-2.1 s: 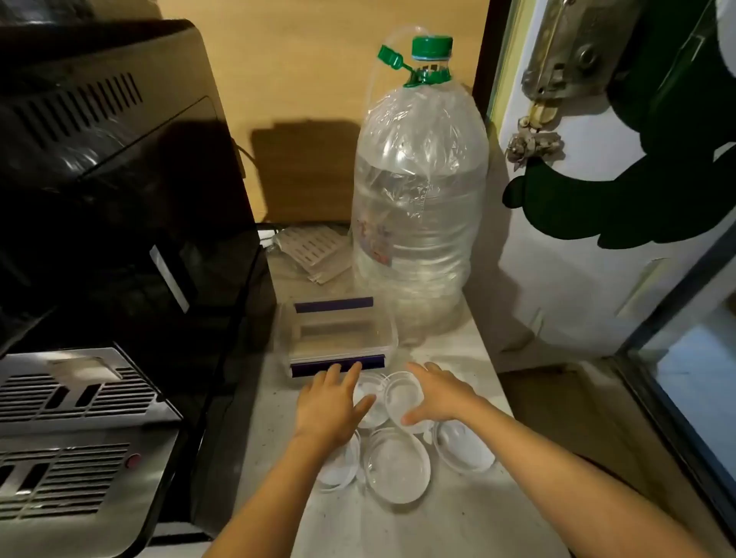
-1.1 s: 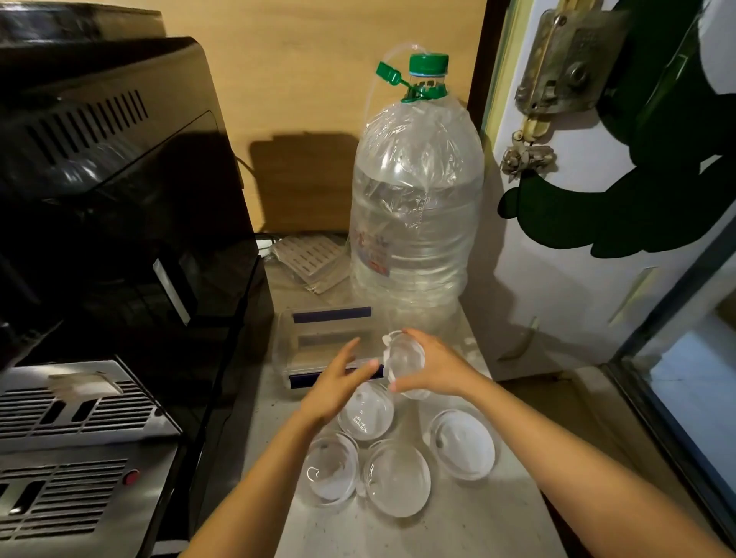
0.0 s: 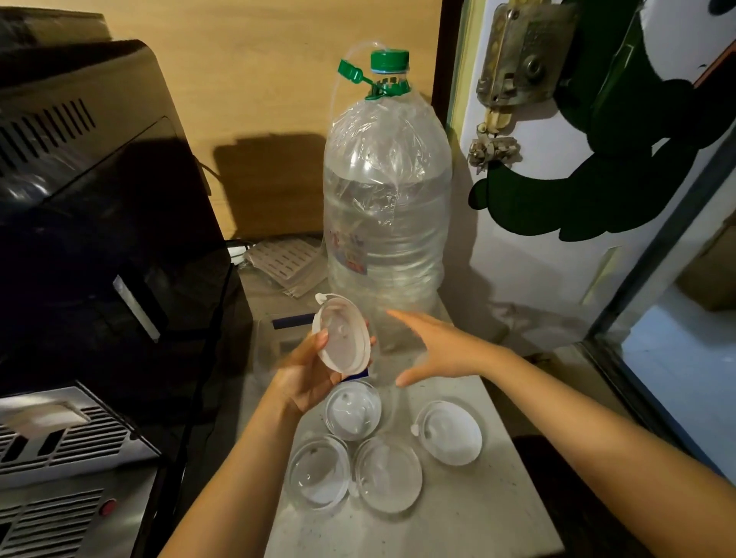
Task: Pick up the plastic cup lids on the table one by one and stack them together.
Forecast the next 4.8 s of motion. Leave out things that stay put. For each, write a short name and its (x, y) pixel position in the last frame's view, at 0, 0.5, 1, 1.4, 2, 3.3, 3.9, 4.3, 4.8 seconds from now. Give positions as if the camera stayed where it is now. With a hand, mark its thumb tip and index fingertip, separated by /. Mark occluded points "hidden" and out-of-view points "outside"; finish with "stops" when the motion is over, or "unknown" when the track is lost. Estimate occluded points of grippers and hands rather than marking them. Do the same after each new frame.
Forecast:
translucent plastic cup lid: (343, 335) (370, 366) (361, 381) (352, 375) (330, 368) (271, 393) (275, 391) (287, 384) (307, 378)
translucent plastic cup lid: (450, 433) (447, 436) (442, 427) (413, 359) (348, 369) (265, 396) (271, 392) (284, 385) (302, 382)
translucent plastic cup lid: (353, 411) (353, 411) (353, 411) (353, 411) (353, 411) (342, 415) (350, 408) (358, 383) (329, 369)
left hand: (334, 342)/(368, 320) (369, 368)/(382, 344) (358, 385)/(377, 362) (350, 379)/(369, 353) (340, 370)/(362, 343) (269, 394)/(290, 364) (275, 391)/(292, 363) (286, 381)/(301, 358) (310, 370)/(337, 345)
right hand: (393, 385)/(387, 307) (455, 467)/(425, 389) (448, 458)/(424, 382) (402, 386)/(402, 311) (337, 395)/(331, 313) (352, 451)/(321, 383) (355, 447)/(324, 388) (362, 419)/(332, 354) (336, 405)/(290, 341)

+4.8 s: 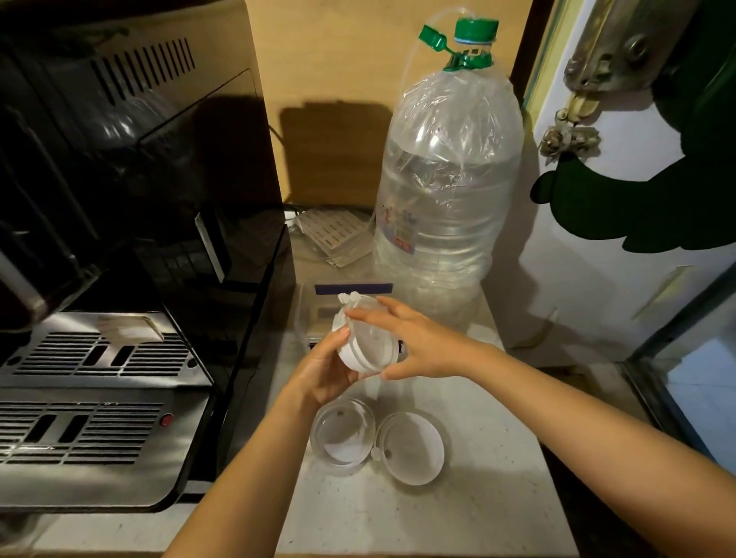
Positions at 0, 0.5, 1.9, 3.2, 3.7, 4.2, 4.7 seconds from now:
translucent plastic cup lid: (351, 341) (348, 346) (330, 404) hidden hidden hidden hidden
translucent plastic cup lid: (355, 339) (352, 345) (336, 401) hidden hidden hidden hidden
translucent plastic cup lid: (371, 337) (364, 344) (343, 402) hidden hidden hidden hidden
translucent plastic cup lid: (411, 449) (411, 449) (408, 419) (356, 367) (350, 369) (351, 367) (332, 384)
left hand: (358, 332)/(381, 316) (362, 350)/(383, 332) (346, 415)/(355, 377) (371, 392)/(375, 342) (366, 398)/(370, 347) (374, 387)/(366, 336) (341, 405)/(340, 356)
right hand: (374, 372)/(340, 304) (374, 381)/(333, 315) (405, 451)/(393, 368) (341, 372)/(340, 326) (335, 377)/(330, 328) (338, 368)/(330, 325) (348, 353)/(336, 333)

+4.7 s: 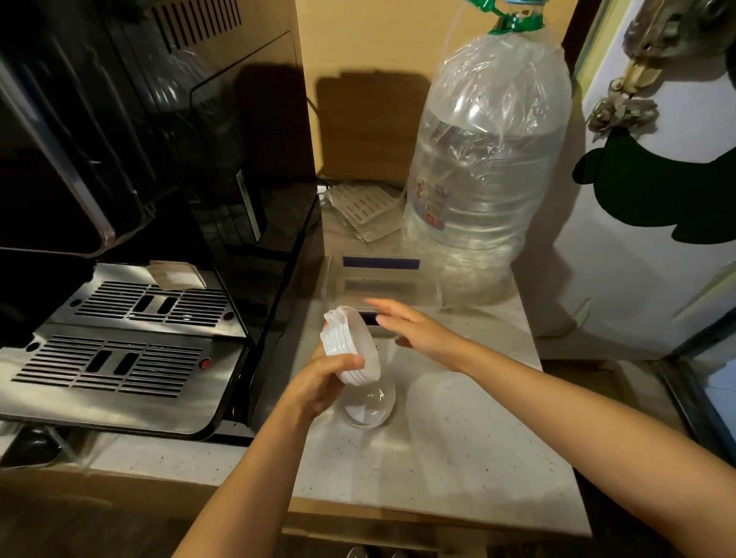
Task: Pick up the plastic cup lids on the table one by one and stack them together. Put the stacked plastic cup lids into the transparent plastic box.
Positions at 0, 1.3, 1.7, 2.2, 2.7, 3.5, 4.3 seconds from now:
translucent plastic cup lid: (358, 344) (351, 330) (381, 300) hidden hidden hidden hidden
translucent plastic cup lid: (366, 400) (414, 324) (410, 296) (414, 279) (424, 259) (434, 204) (425, 189)
left hand: (365, 365)/(366, 321) (362, 361)/(360, 310) (394, 313)/(413, 284) (412, 299)/(427, 273) (431, 277)/(438, 249) (450, 220)/(438, 192) (402, 215)/(404, 196)
right hand: (374, 319)/(362, 300) (407, 357)/(401, 286) (407, 336)/(393, 251) (410, 326)/(383, 248) (418, 305)/(389, 239) (402, 264)/(411, 161) (406, 236)/(436, 167)

